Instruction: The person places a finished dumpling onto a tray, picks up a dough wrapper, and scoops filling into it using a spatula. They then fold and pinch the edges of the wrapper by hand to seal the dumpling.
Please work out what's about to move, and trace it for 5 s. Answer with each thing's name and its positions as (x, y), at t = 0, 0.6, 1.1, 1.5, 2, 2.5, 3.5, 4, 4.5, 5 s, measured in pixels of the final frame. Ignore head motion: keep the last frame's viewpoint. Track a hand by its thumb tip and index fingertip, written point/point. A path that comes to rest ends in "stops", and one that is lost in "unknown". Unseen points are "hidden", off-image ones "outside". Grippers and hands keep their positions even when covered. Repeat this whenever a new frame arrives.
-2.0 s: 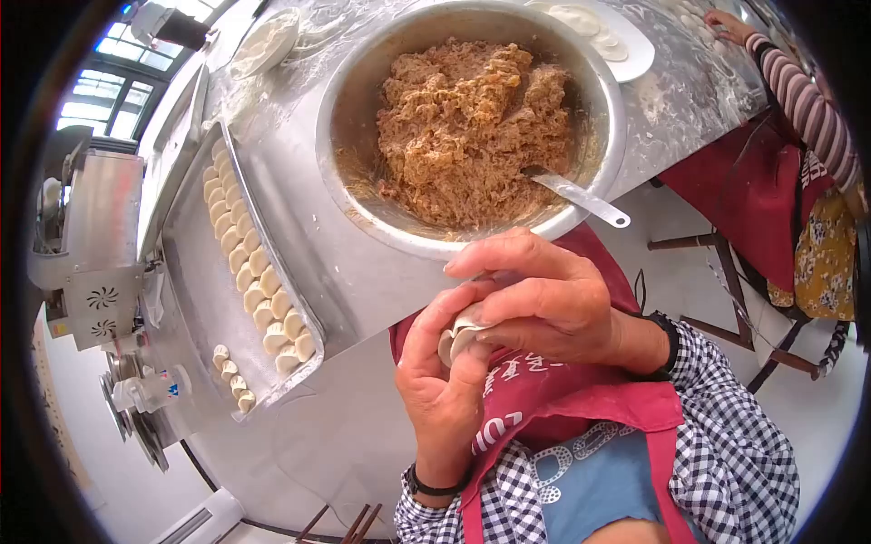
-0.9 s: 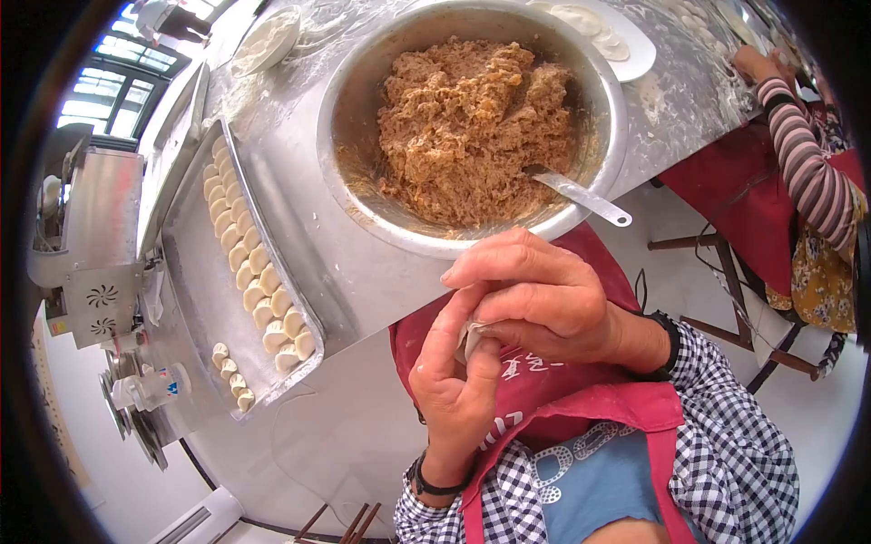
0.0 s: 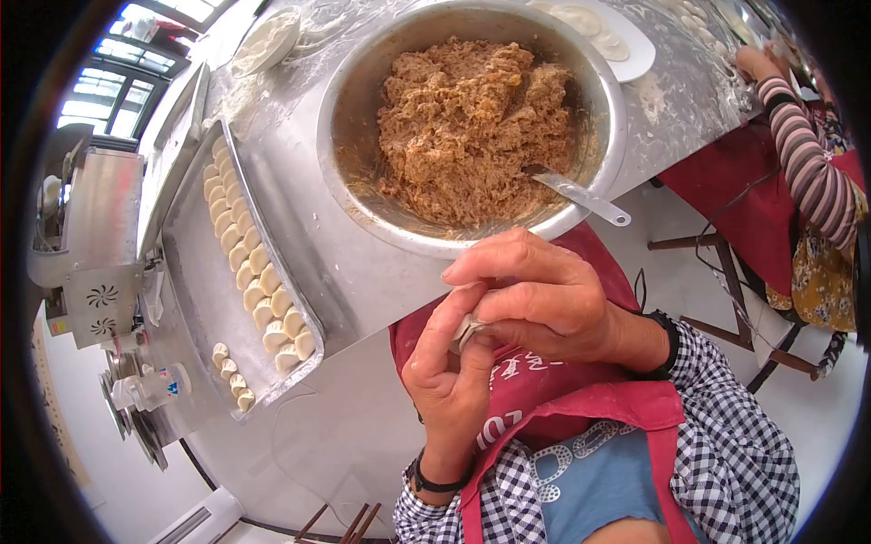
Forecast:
hand-folded white dumpling: (470, 332) (466, 318) (471, 328) (470, 324) (469, 323) (471, 325) (475, 323) (493, 321) (483, 323) (494, 330)
left hand: (486, 327)/(466, 283) (479, 325)/(463, 282) (485, 324)/(469, 281) (490, 325)/(462, 278) (486, 319)/(458, 277) (491, 321)/(451, 270) (482, 329)/(446, 270) (469, 330)/(476, 274) (457, 322)/(482, 279) (460, 320)/(484, 279)

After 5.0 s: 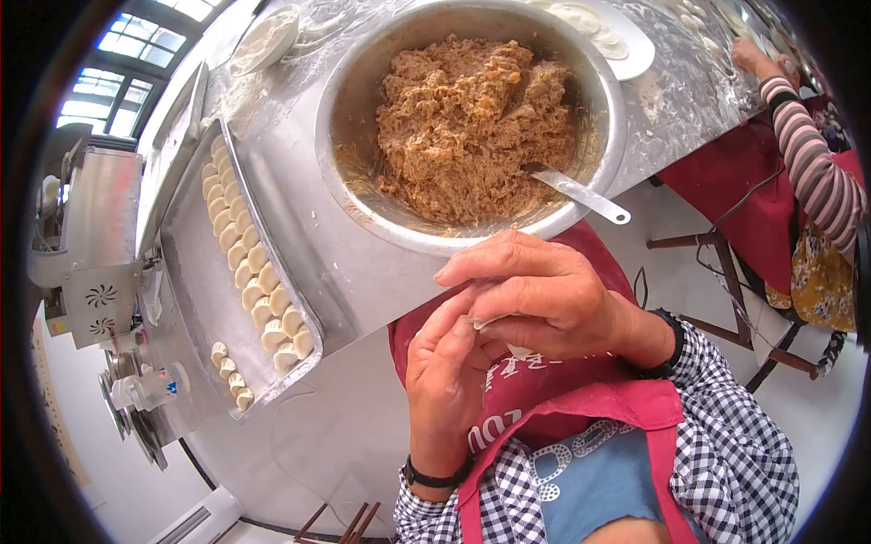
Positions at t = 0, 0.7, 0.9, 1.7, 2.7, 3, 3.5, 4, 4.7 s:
hand-folded white dumpling: (493, 328) (499, 331) (496, 329) (506, 339) (488, 328) (482, 329) (483, 328) (478, 321) (476, 322)
left hand: (459, 318)/(482, 276) (437, 324)/(485, 278) unknown

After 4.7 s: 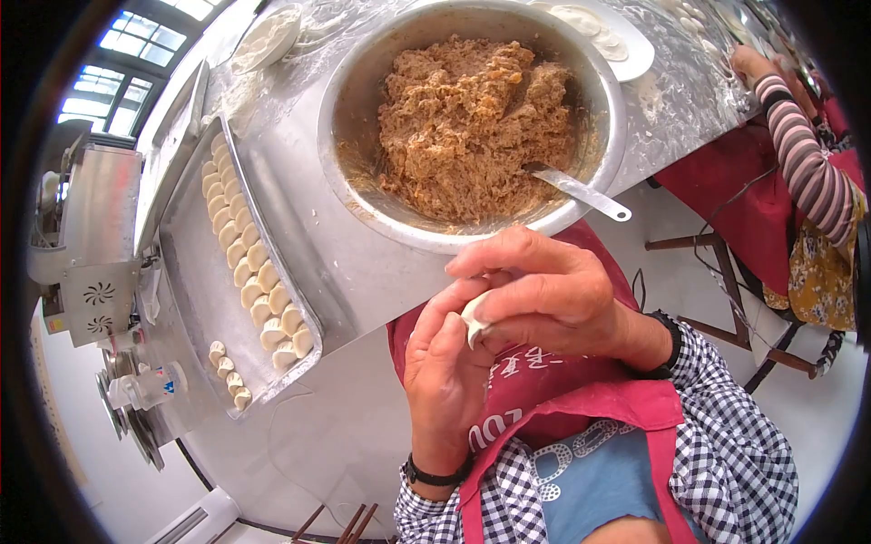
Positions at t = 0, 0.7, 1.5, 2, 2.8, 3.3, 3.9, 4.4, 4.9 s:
hand-folded white dumpling: (478, 318) (481, 325) (475, 325) (477, 330) (469, 340) (472, 337) (464, 341) stops
right hand: (490, 321)/(491, 309) (486, 327)/(488, 313) (485, 332)/(490, 319) (480, 330)/(484, 313) (476, 337)/(464, 318) (476, 353)/(461, 313) (469, 343)/(457, 317) (470, 347)/(461, 311) (467, 335)/(459, 317)

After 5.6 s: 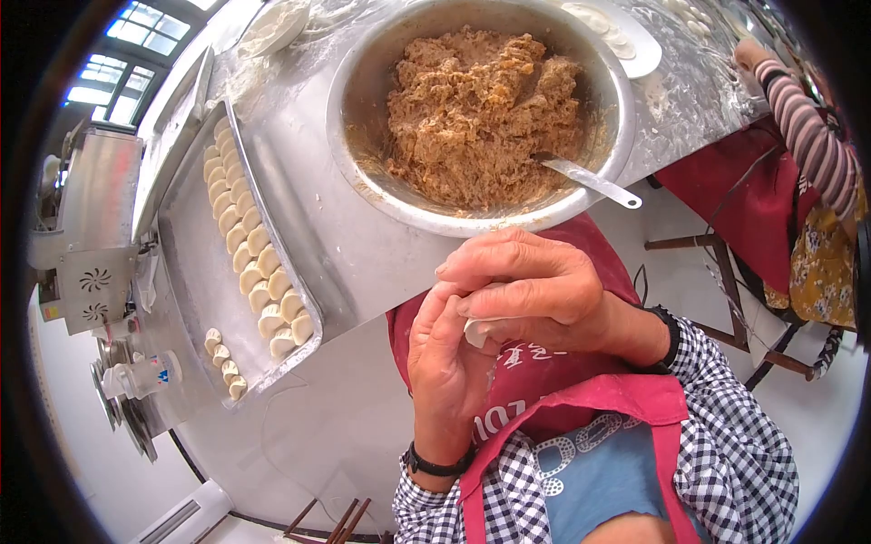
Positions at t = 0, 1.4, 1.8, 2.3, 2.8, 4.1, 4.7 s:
hand-folded white dumpling: (479, 329) (497, 324) (496, 322) (491, 333) (492, 337) (489, 324) (484, 324)
left hand: (439, 299)/(467, 261) (439, 320)/(503, 275) unknown
right hand: (482, 324)/(474, 309) (496, 345)/(504, 334) (499, 343)/(502, 330) (500, 338)/(501, 328) (495, 343)/(489, 326) (498, 349)/(492, 331) (495, 344)/(493, 322)

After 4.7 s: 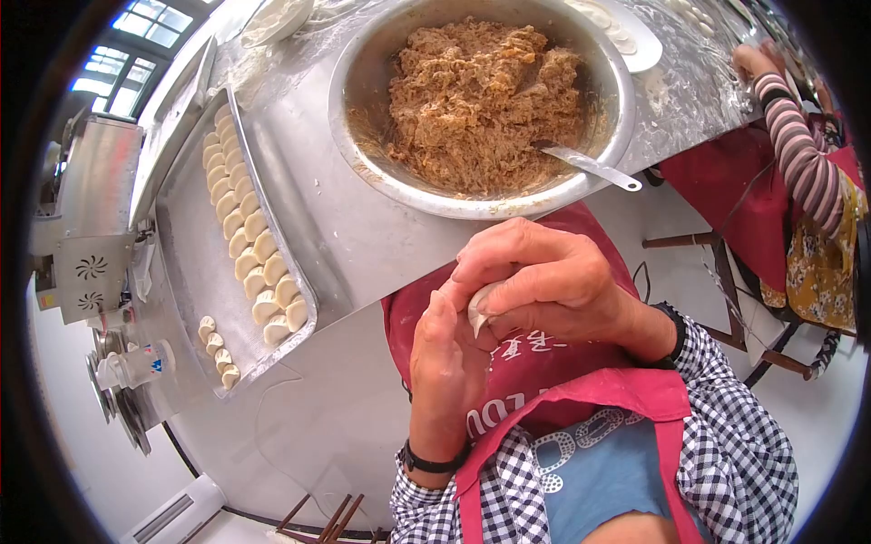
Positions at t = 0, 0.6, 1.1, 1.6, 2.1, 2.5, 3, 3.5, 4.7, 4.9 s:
hand-folded white dumpling: (482, 306) (477, 309) (480, 313) (477, 319) (479, 309) (478, 312) (478, 313) (481, 324) (494, 306) (497, 306)
left hand: (424, 288)/(489, 254) (413, 291)/(486, 257) (412, 292)/(481, 257) (416, 294)/(484, 259) (423, 294)/(489, 257) (425, 291)/(491, 258) (428, 290)/(488, 255) (429, 290)/(493, 260) (454, 297)/(504, 280) (452, 294)/(504, 275)
right hand: (493, 327)/(492, 302) (488, 328)/(487, 302) (490, 327)/(490, 302) (487, 325)/(486, 309) (493, 327)/(496, 313) (490, 325)/(491, 314) (492, 324)/(497, 312) (489, 323)/(492, 312) (488, 342)/(491, 322) (490, 336)/(493, 320)

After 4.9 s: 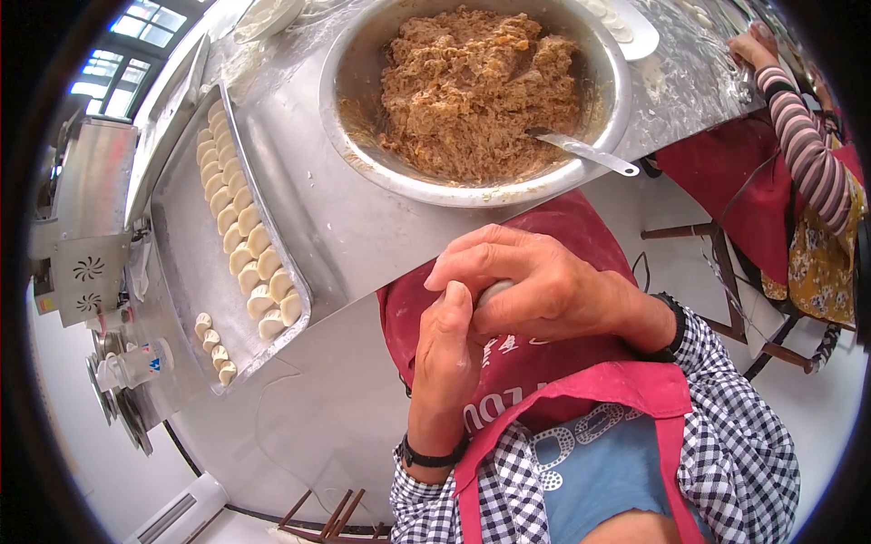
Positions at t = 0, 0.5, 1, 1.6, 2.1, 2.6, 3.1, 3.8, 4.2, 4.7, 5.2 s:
hand-folded white dumpling: (493, 295) (479, 308) (471, 288) (454, 285) (444, 292) (439, 294) (430, 297) (231, 346) (127, 319) (153, 201) hidden
left hand: (446, 283)/(499, 264) (419, 280)/(492, 249) (395, 274)/(473, 235) (383, 261)/(432, 214) (381, 264)/(422, 212) (387, 262)/(433, 214) (384, 264)/(432, 223) (222, 352)/(221, 321) (118, 321)/(116, 302) (150, 195)/(153, 191) (190, 153)/(188, 148)
right hand: (485, 327)/(489, 310) (488, 316)/(481, 304) (480, 300)/(482, 279) (449, 282)/(445, 249) (442, 296)/(429, 251) (442, 316)/(425, 258) (441, 308)/(426, 266) (426, 311)/(414, 297) (418, 272)/(407, 264) (420, 252)/(397, 237) (412, 251)/(390, 238)

